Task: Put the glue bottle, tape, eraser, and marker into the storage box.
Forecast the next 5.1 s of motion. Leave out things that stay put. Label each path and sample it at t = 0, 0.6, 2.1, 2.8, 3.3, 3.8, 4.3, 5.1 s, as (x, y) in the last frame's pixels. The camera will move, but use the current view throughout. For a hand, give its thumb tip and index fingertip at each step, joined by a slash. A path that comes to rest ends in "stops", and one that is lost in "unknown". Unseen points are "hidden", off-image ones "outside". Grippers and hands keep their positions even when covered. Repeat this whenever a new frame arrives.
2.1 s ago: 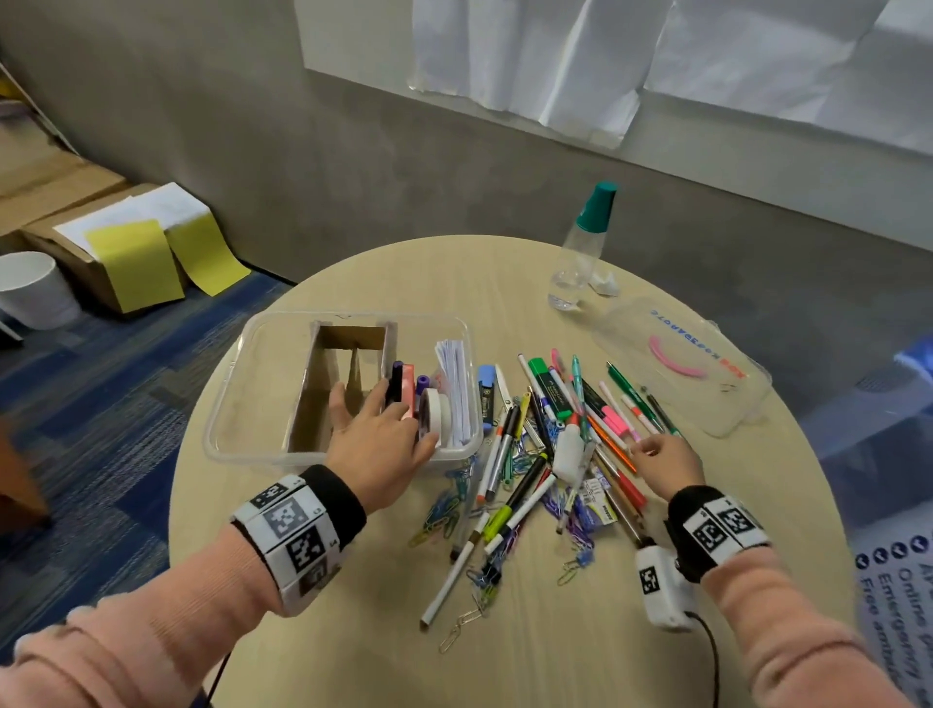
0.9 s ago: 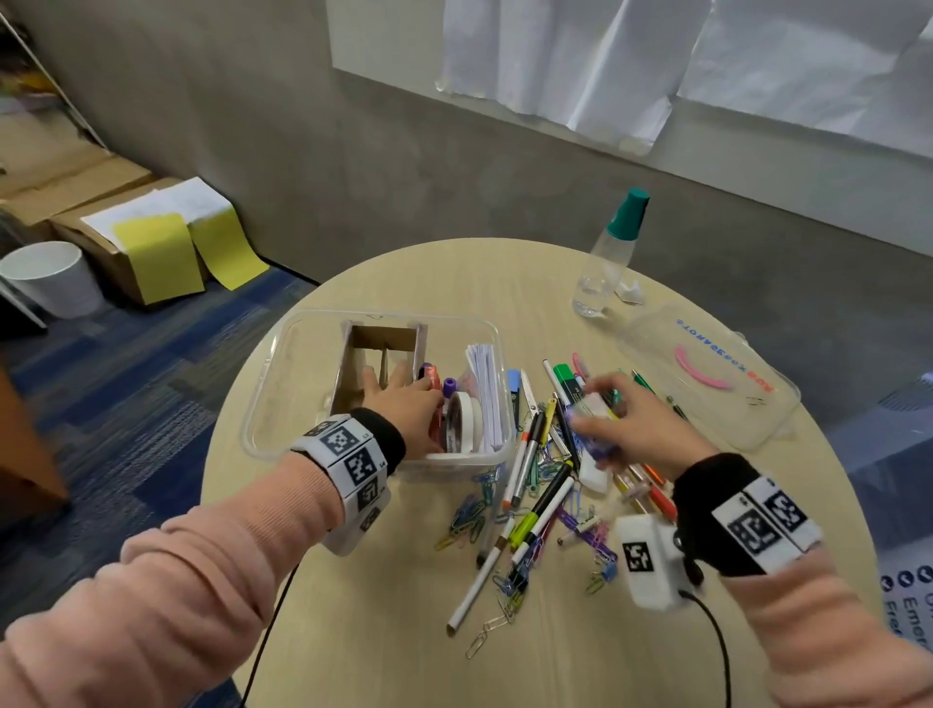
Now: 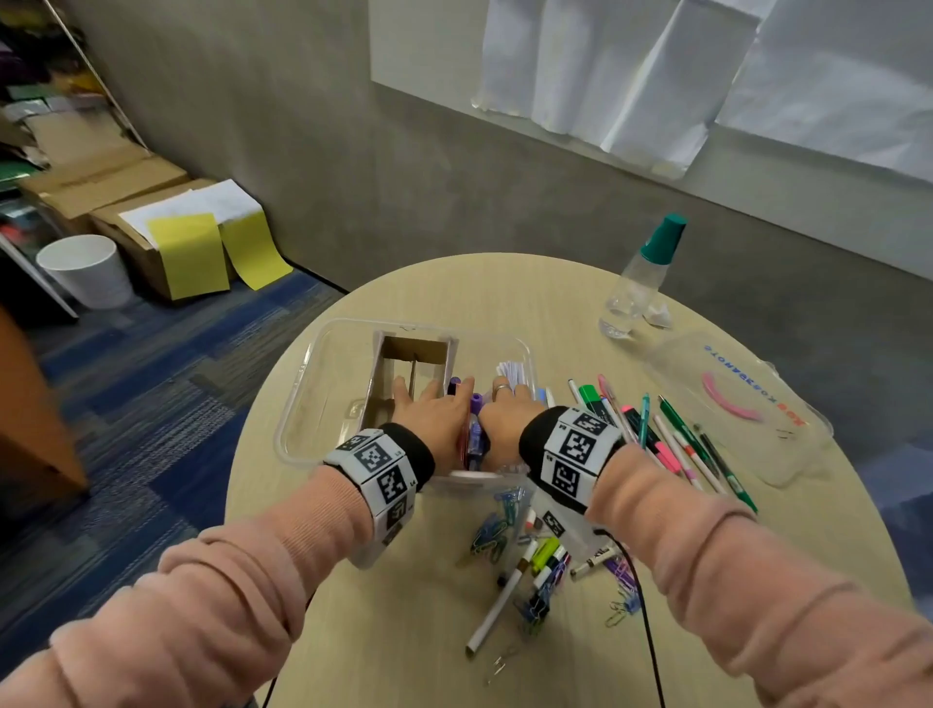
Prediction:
blue highlighter: (539, 415) (539, 415) (539, 415) (557, 392) (599, 376) (606, 393) (648, 368) (535, 351)
green highlighter: (595, 403) (595, 403) (595, 403) (595, 403) (595, 403) (595, 386) (655, 363) (552, 323)
pink highlighter: (656, 445) (656, 445) (656, 445) (656, 445) (669, 448) (732, 452) (735, 454) (557, 366)
left hand: (480, 453)/(470, 367) (477, 455)/(475, 378) (600, 412)/(588, 402) (559, 405)/(531, 399) (599, 394)/(586, 396) (609, 402)/(581, 401) (647, 390)/(632, 380) (558, 381)/(554, 356)
right hand: (479, 461)/(484, 420) (461, 451)/(475, 407) (694, 509)/(688, 514) (666, 446)/(667, 444) (667, 462)/(679, 468) (725, 453)/(732, 452) (752, 424)/(742, 427) (594, 361)/(581, 346)

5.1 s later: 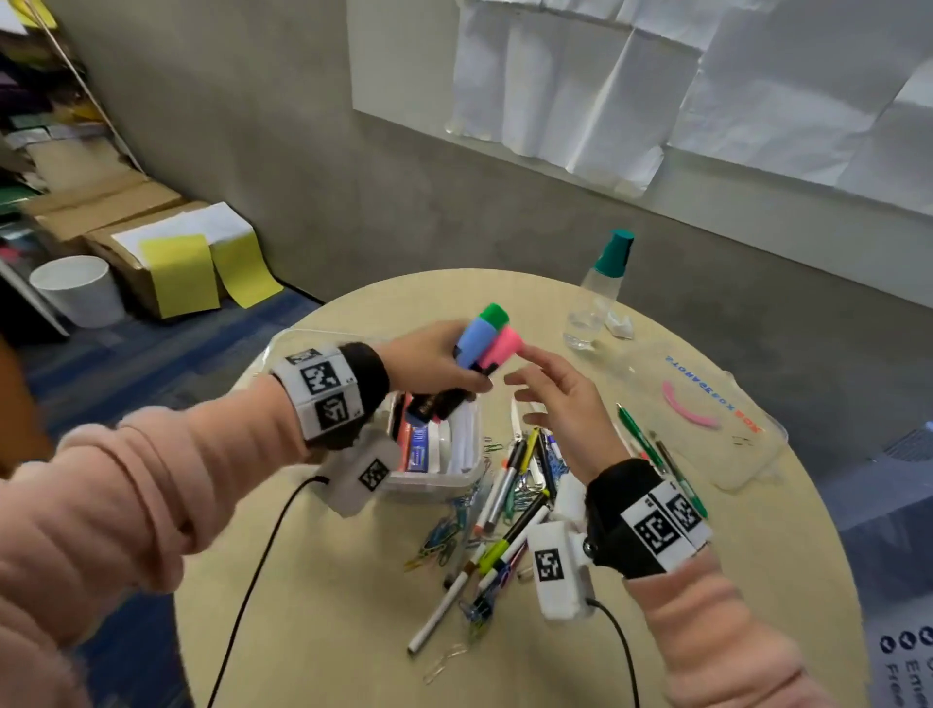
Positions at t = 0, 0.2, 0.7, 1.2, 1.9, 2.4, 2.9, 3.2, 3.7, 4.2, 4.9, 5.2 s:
blue highlighter: (464, 355) (355, 323) (373, 377) (385, 393) hidden hidden hidden hidden hidden hidden hidden hidden
green highlighter: (484, 328) (355, 296) (360, 373) (371, 400) (372, 437) stops
pink highlighter: (481, 368) (376, 323) (381, 386) (380, 410) (379, 447) hidden hidden hidden hidden hidden hidden hidden
black and lime highlighter pen: (510, 537) (510, 537) (510, 537) (510, 537) (510, 537) (525, 510) (539, 482) (548, 466) (501, 468) (585, 460) (500, 471) (498, 465)
slim black pen: hidden hidden hidden hidden hidden (513, 468) (513, 468) (513, 468) (511, 452) (588, 429) (502, 406) (491, 402)
left hand: (490, 383)/(486, 360) (399, 328)/(388, 322) (397, 391)/(374, 393) (385, 405)/(388, 415) (435, 396)/(438, 404) (492, 548)/(502, 531) (516, 537)/(510, 520) (503, 524)/(509, 511) (472, 578)/(459, 573) (562, 492)/(543, 444) (520, 421)/(524, 433) (511, 412)/(511, 426)
right hand: (523, 364)/(511, 351) (473, 396)/(487, 370) (458, 434)/(483, 386) (463, 435)/(473, 407) (512, 427)/(499, 431) (523, 530)/(506, 508) (521, 527)/(504, 509) (546, 473)/(540, 467) (493, 476)/(507, 490) (560, 476)/(557, 481) (638, 590)/(674, 568) (652, 582)/(659, 574)

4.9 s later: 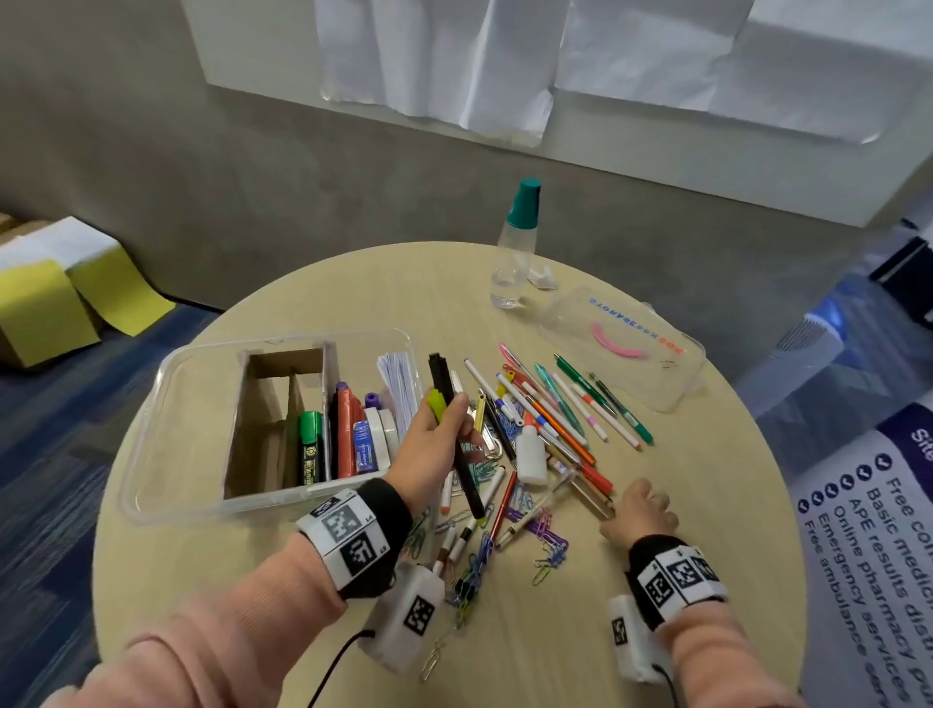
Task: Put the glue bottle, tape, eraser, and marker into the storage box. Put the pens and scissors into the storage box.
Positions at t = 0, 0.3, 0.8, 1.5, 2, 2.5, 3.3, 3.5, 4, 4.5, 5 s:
black and lime highlighter pen: (453, 450) (450, 445) (446, 441) (487, 382) (282, 375) (262, 365) (294, 402) (297, 402) (309, 425) stops
slim black pen: (442, 382) (429, 381) (424, 366) (510, 350) (290, 353) (255, 336) (293, 434) (293, 434) (301, 433) stops
bronze marker with black cap: (590, 496) (598, 491) (596, 426) (519, 330) (295, 361) (261, 327) (311, 423) (315, 423) (321, 432) stops
left hand: (463, 393)/(470, 404) (453, 386)/(455, 400) (446, 370)/(447, 393) (516, 384)/(517, 395) (320, 366)/(328, 381) (304, 337)/(296, 329) (323, 411)/(309, 422) (321, 409)/(309, 416) (301, 414)/(308, 398) (478, 402)/(491, 405) (535, 448)/(524, 423)
right hand: (605, 524)/(632, 495) (616, 514)/(621, 505) (602, 414)/(597, 393) (532, 363)/(527, 329) (410, 405)/(432, 372) (413, 414)/(416, 396) (415, 414)/(416, 399) (415, 415)/(417, 398) (414, 415)/(416, 395) (536, 420)/(528, 423) (582, 475)/(589, 469)

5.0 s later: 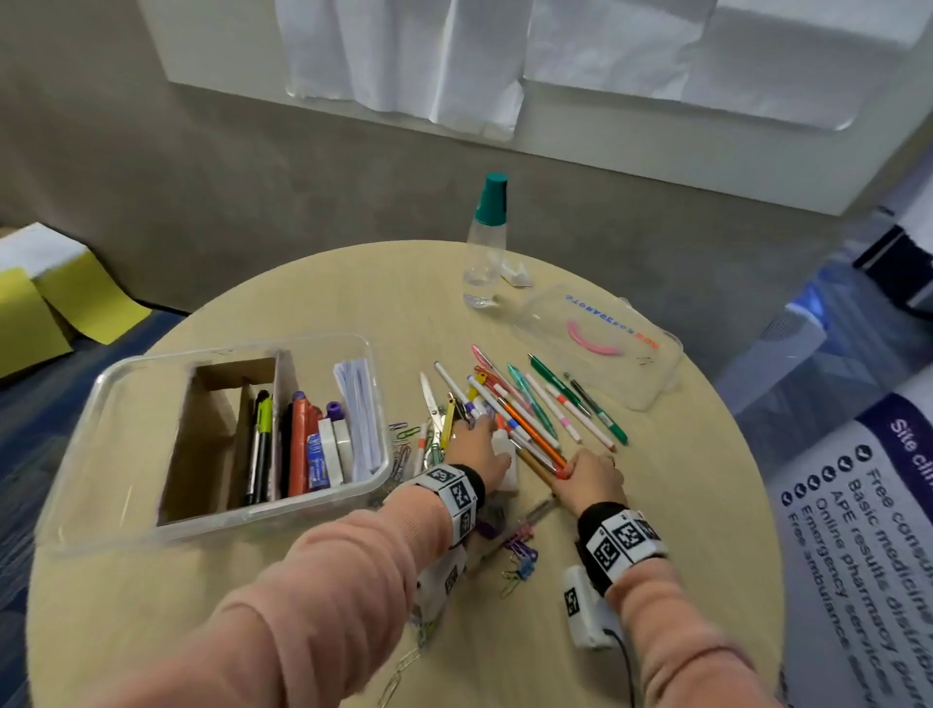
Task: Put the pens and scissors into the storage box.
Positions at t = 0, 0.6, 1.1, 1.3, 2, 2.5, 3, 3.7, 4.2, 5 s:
white marker with red cap: (544, 458) (543, 460) (548, 407) (431, 330) (273, 423) (276, 446) stops
white marker with brown band: (374, 629) (374, 629) (374, 629) (374, 629) (374, 629) (374, 629) (423, 541) (425, 522) (426, 508) (365, 445)
white marker with black band: (436, 529) (436, 529) (436, 529) (436, 529) (436, 529) (436, 529) (430, 551) (440, 470) (509, 429) (549, 461)
white marker with orange band: (380, 486) (380, 486) (380, 486) (380, 486) (380, 486) (380, 486) (380, 486) (380, 486) (380, 486) (491, 464)
left hand: (505, 453)/(494, 427) (504, 458)/(506, 434) (525, 402)/(524, 399) (416, 352)/(410, 348) (272, 434)/(266, 430) (435, 466)/(439, 473) (407, 573)/(401, 558) (421, 521)/(416, 466) (401, 537)/(405, 485) (391, 458)/(403, 468)
right hand: (555, 479)/(563, 472) (542, 480)/(549, 474) (570, 381)/(552, 381) (482, 388)/(471, 385) (380, 413)/(381, 395) (527, 459)/(517, 456) (435, 524)/(427, 512) (433, 518)/(420, 499) (501, 435)/(495, 440) (405, 470)/(417, 481)

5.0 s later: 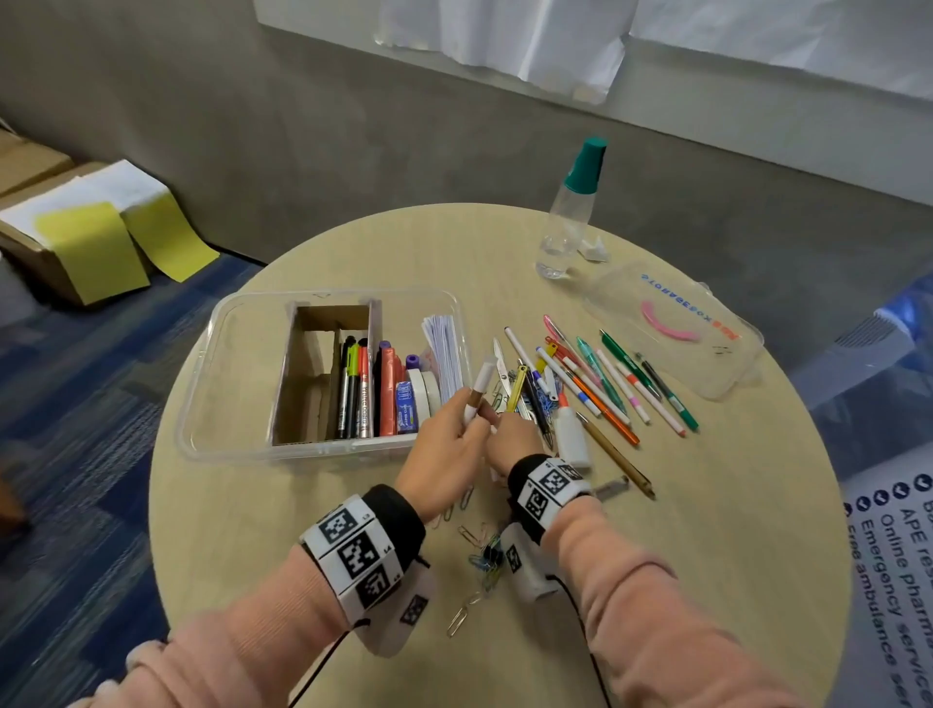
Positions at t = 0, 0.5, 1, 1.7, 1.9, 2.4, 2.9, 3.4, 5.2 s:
white marker with brown band: (477, 394) (537, 429) (555, 449) (562, 448) (563, 450) (585, 442) (590, 474) (555, 355) hidden
white marker with black band: (629, 436) (648, 457) (664, 484) (647, 443) (681, 486) (685, 532) (688, 537) (685, 529) (579, 405)
white marker with orange band: (590, 426) (650, 424) (672, 454) hidden hidden hidden hidden hidden (549, 383)
gold pen: (617, 457) (617, 457) (617, 457) (640, 440) (676, 469) (679, 518) (681, 518) (674, 517) (571, 377)
red pencil: (537, 482) (537, 482) (551, 465) (554, 463) (558, 462) (572, 472) (588, 483) (551, 377) hidden
translucent pink pen: (576, 504) (576, 504) (576, 504) (576, 504) (576, 504) (576, 504) (597, 485) (571, 343) hidden
left hand: (482, 413)/(496, 422) (527, 449)/(537, 454) (544, 473)/(533, 467) (556, 473)/(542, 467) (559, 474)/(544, 465) (566, 451)/(559, 433) (566, 487)/(563, 479) (566, 383)/(576, 390) (329, 371)/(318, 358)
right hand: (477, 428)/(487, 439) (624, 433)/(616, 435) (632, 464)/(630, 475) (632, 456)/(640, 469) (661, 473)/(659, 474) (656, 498)/(667, 509) (656, 497)/(667, 511) (652, 496)/(659, 502) (549, 366)/(537, 353)

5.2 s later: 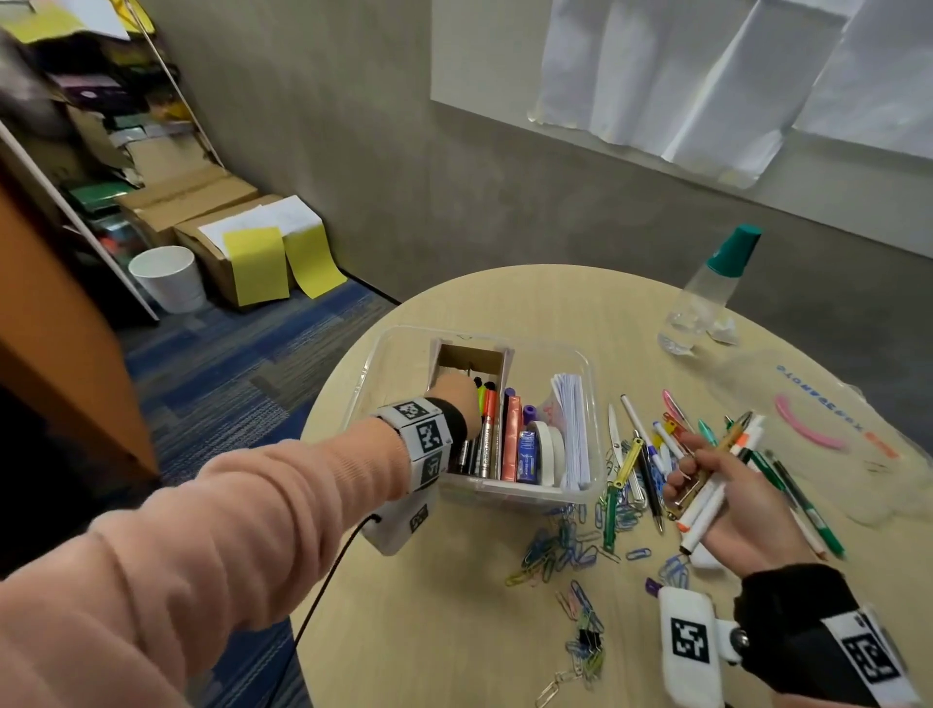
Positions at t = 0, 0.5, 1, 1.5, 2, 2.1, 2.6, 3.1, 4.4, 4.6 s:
white marker with black band: (717, 496) (592, 420) (448, 408) (449, 439) hidden hidden hidden hidden hidden hidden
white marker with orange band: (719, 472) (584, 423) (455, 405) hidden hidden hidden hidden hidden hidden hidden
gold pen: (710, 464) (581, 405) (442, 422) (431, 435) (431, 435) (431, 435) (431, 435) hidden hidden hidden
white marker with blue band: (639, 425) (639, 425) (639, 425) (639, 425) (639, 425) (639, 425) (639, 425) (639, 425) (648, 383) (674, 381)
orange pen: (721, 500) (721, 500) (721, 500) (721, 500) (721, 500) (721, 500) (721, 500) (721, 500) (696, 497) (713, 508)
left hand: (463, 408)/(453, 393) (392, 413)/(365, 355) (394, 418)/(362, 355) (394, 413)/(363, 355) (555, 411)/(573, 376) (615, 444)/(646, 416) (686, 479)/(690, 471) (700, 484)/(715, 463) (663, 397)/(646, 412) (677, 401)/(684, 409)
right hand: (686, 448)/(676, 432) (563, 398)/(556, 378) (442, 406)/(442, 392) (536, 374)/(512, 363) (741, 506)/(720, 494) (756, 532)/(734, 520) (767, 590)/(748, 580) (748, 585)/(729, 578) (722, 526)/(725, 521) (736, 531)/(732, 535)

